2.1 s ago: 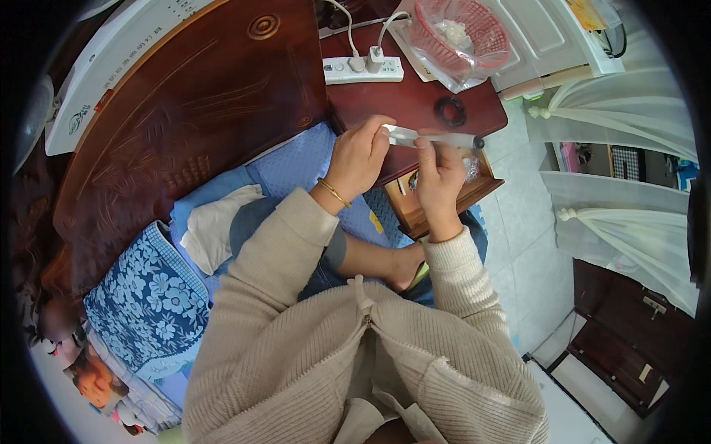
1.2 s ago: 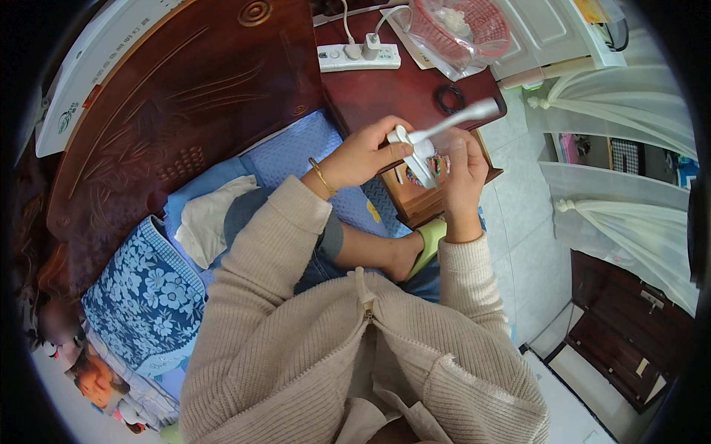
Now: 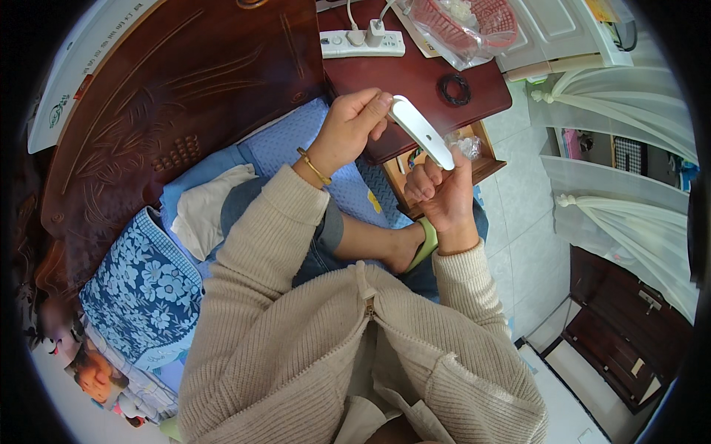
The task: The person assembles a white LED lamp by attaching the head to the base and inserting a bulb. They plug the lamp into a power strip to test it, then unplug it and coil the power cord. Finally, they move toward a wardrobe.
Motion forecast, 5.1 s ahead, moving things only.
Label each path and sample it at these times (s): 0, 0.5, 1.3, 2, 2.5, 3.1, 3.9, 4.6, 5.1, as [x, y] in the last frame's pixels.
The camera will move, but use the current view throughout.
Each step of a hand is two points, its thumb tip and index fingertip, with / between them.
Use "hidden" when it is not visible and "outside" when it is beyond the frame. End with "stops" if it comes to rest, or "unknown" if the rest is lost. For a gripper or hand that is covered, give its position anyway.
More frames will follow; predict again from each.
white USB base with mini fan and bulb: [422, 132] [414, 133] [410, 137] [408, 115] [405, 121] [401, 117] [439, 146] [424, 165] [392, 142]
left hand: [388, 96]/[393, 118] [375, 87]/[396, 108] [380, 93]/[389, 109] [392, 118]/[390, 114] [369, 104]/[371, 92] [375, 106]/[382, 98] [371, 109]/[374, 105] [380, 123]/[378, 116] [391, 134]/[383, 128]
right hand: [460, 143]/[442, 181] [430, 158]/[432, 147] [414, 162]/[432, 132] [401, 128]/[407, 123] [396, 124]/[402, 122] [397, 135]/[409, 117] [433, 157]/[447, 150] [425, 179]/[431, 176] [436, 167]/[441, 163]

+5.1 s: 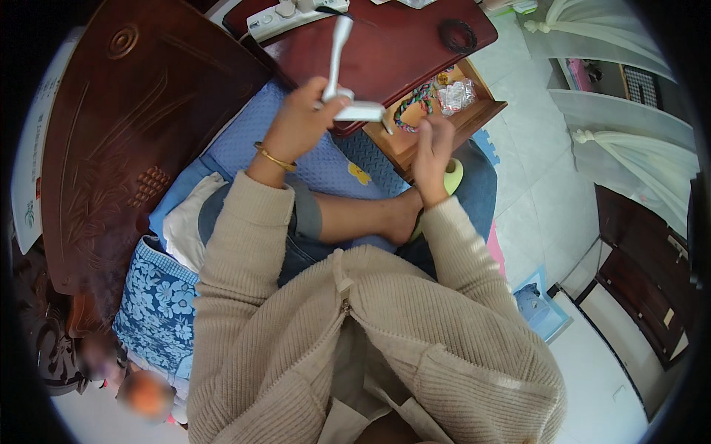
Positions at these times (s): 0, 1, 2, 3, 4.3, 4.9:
white USB base with mini fan and bulb: [353, 110] [367, 91] [366, 115] [356, 111] [366, 125] [346, 126]
white flexible USB LED lamp: [387, 125] [509, 156] [450, 160] [468, 83] [438, 88] [445, 61]
left hand: [348, 102]/[341, 97] [361, 110]/[356, 84] [375, 137]/[369, 104] [364, 119]/[358, 90] [370, 144]/[366, 107] [334, 141]/[335, 91]
right hand: [418, 125]/[424, 119] [511, 153]/[499, 139] [397, 128]/[397, 111] [400, 109]/[402, 96] [401, 102]/[404, 72] [368, 2]/outside

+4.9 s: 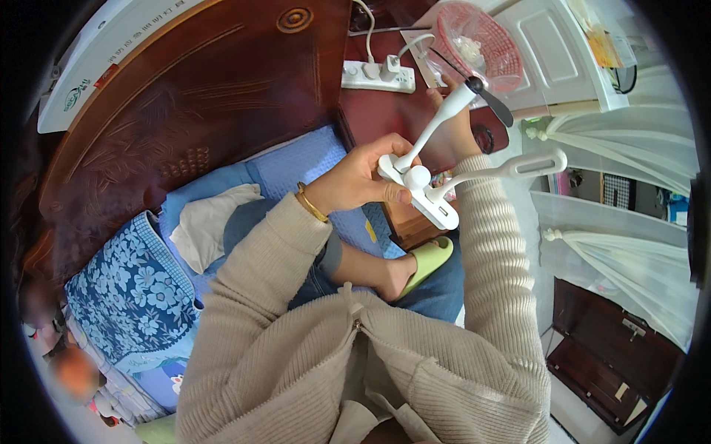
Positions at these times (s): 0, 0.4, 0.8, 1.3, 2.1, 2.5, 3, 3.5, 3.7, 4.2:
white USB base with mini fan and bulb: [419, 191] [399, 146] [403, 138] [391, 129] [348, 148] [352, 145] [352, 144] [348, 145] [348, 144] [354, 144]
white flexible USB LED lamp: [498, 171] [470, 139] [442, 90] [338, 164] [282, 173] [288, 174] [296, 169] [303, 162] [303, 161] [289, 157]
white USB power cable: [413, 41] [412, 44] [415, 71] [425, 96] [446, 97] [450, 109] [449, 114] [452, 116] [450, 116] [447, 120]
left hand: [411, 199]/[416, 162] [395, 151]/[396, 126] [392, 141]/[395, 115] [385, 132]/[383, 100] [346, 104]/[369, 105] [351, 101]/[369, 104] [348, 102]/[366, 104] [353, 103]/[372, 105] [354, 103]/[371, 104] [346, 107]/[358, 105]
right hand: [430, 91]/[440, 79] [412, 81]/[411, 72] [411, 79]/[408, 78] [416, 104]/[414, 108] [407, 108]/[405, 114] [400, 119]/[392, 119] [394, 123]/[387, 125] [400, 126]/[391, 125] [398, 127]/[389, 126] [394, 133]/[389, 130]

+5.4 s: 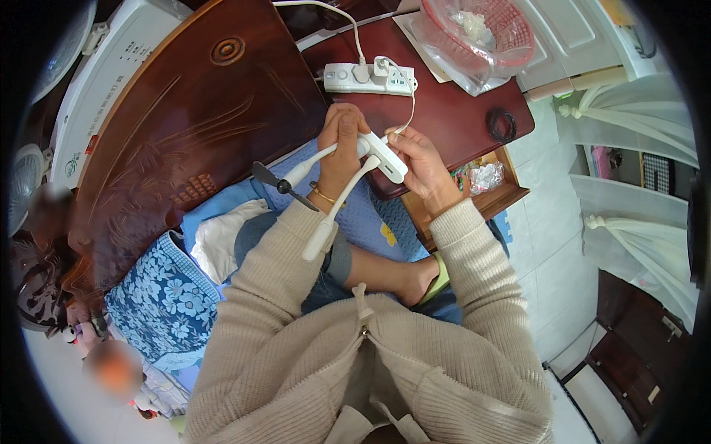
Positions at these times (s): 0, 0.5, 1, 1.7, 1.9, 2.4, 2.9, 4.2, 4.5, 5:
white USB base with mini fan and bulb: [381, 157] [382, 150] [378, 151] [408, 114] [416, 101] [331, 105] [359, 165] [338, 164] stops
white flexible USB LED lamp: [339, 203] [337, 205] [325, 199] [383, 41] [377, 28] [207, 56] [262, 107] [255, 142] [269, 143] [300, 137]
white USB power cable: [412, 111] [415, 103] [412, 104] [412, 66] [412, 116] [424, 136] [385, 151] [400, 150] stops
left hand: [350, 116]/[362, 132] [347, 113]/[361, 131] [342, 110]/[357, 127] [379, 104]/[400, 105] [399, 101]/[413, 95] [326, 129]/[326, 107] [347, 178]/[349, 174] [325, 178]/[338, 160] [316, 180]/[342, 160] [317, 172]/[349, 164]
right hand: [390, 137]/[386, 133] [393, 132]/[388, 130] [390, 131]/[388, 129] [413, 106]/[398, 99] [421, 106]/[414, 84] [421, 156]/[409, 119] [387, 175]/[376, 164] [372, 182]/[366, 181] [369, 185]/[362, 191] [375, 179]/[367, 183]

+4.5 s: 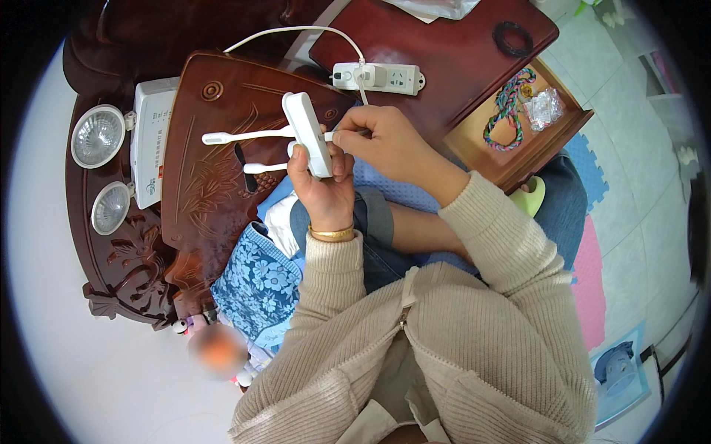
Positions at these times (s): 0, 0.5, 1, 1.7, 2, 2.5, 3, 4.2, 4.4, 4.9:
white USB base with mini fan and bulb: [309, 134] [311, 132] [313, 133] [310, 134] [310, 134] [310, 134] [312, 131] [388, 111] [393, 116] [394, 106]
white flexible USB LED lamp: [247, 135] [268, 123] [269, 122] [261, 124] [259, 125] [260, 128] [248, 133] [366, 70] [395, 73] [394, 62]
white USB power cable: [363, 99] [364, 95] [376, 134] [410, 83] [435, 58] [337, 124] [365, 97] [359, 85] stops
left hand: [291, 148]/[319, 127] [293, 142]/[324, 128] [295, 142]/[328, 127] [295, 144]/[326, 127] [294, 145]/[325, 128] [293, 144]/[322, 129] [297, 142]/[322, 124] [391, 122]/[391, 110] [398, 126]/[400, 118] [400, 119]/[401, 98]
right hand: [339, 138]/[344, 146] [342, 131]/[344, 137] [352, 129]/[347, 116] [408, 87]/[412, 81] [448, 64]/[453, 64] [344, 126]/[343, 124] [343, 133]/[346, 135] [423, 101]/[424, 89] [415, 101]/[412, 84] [407, 95]/[402, 78]

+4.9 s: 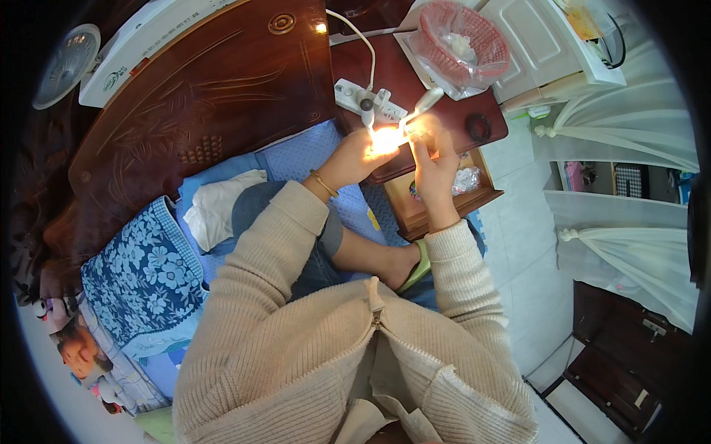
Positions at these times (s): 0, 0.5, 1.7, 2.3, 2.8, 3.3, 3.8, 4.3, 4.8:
white flexible USB LED lamp: [418, 110] [436, 118] [435, 121] [432, 126] [438, 128] [432, 140] [430, 124] stops
left hand: [395, 151]/[399, 136] [396, 155]/[398, 135] [394, 149]/[396, 137] [389, 147]/[391, 132] [393, 150]/[395, 134] [389, 151]/[387, 143] [385, 143]/[383, 124] stops
right hand: [416, 138]/[419, 124] [452, 107]/[459, 101] [465, 134]/[459, 121] [462, 141]/[454, 129] [407, 134]/[407, 124] [403, 140]/[401, 135] [464, 142]/[448, 136] [445, 139]/[454, 132] [467, 142]/[454, 143]

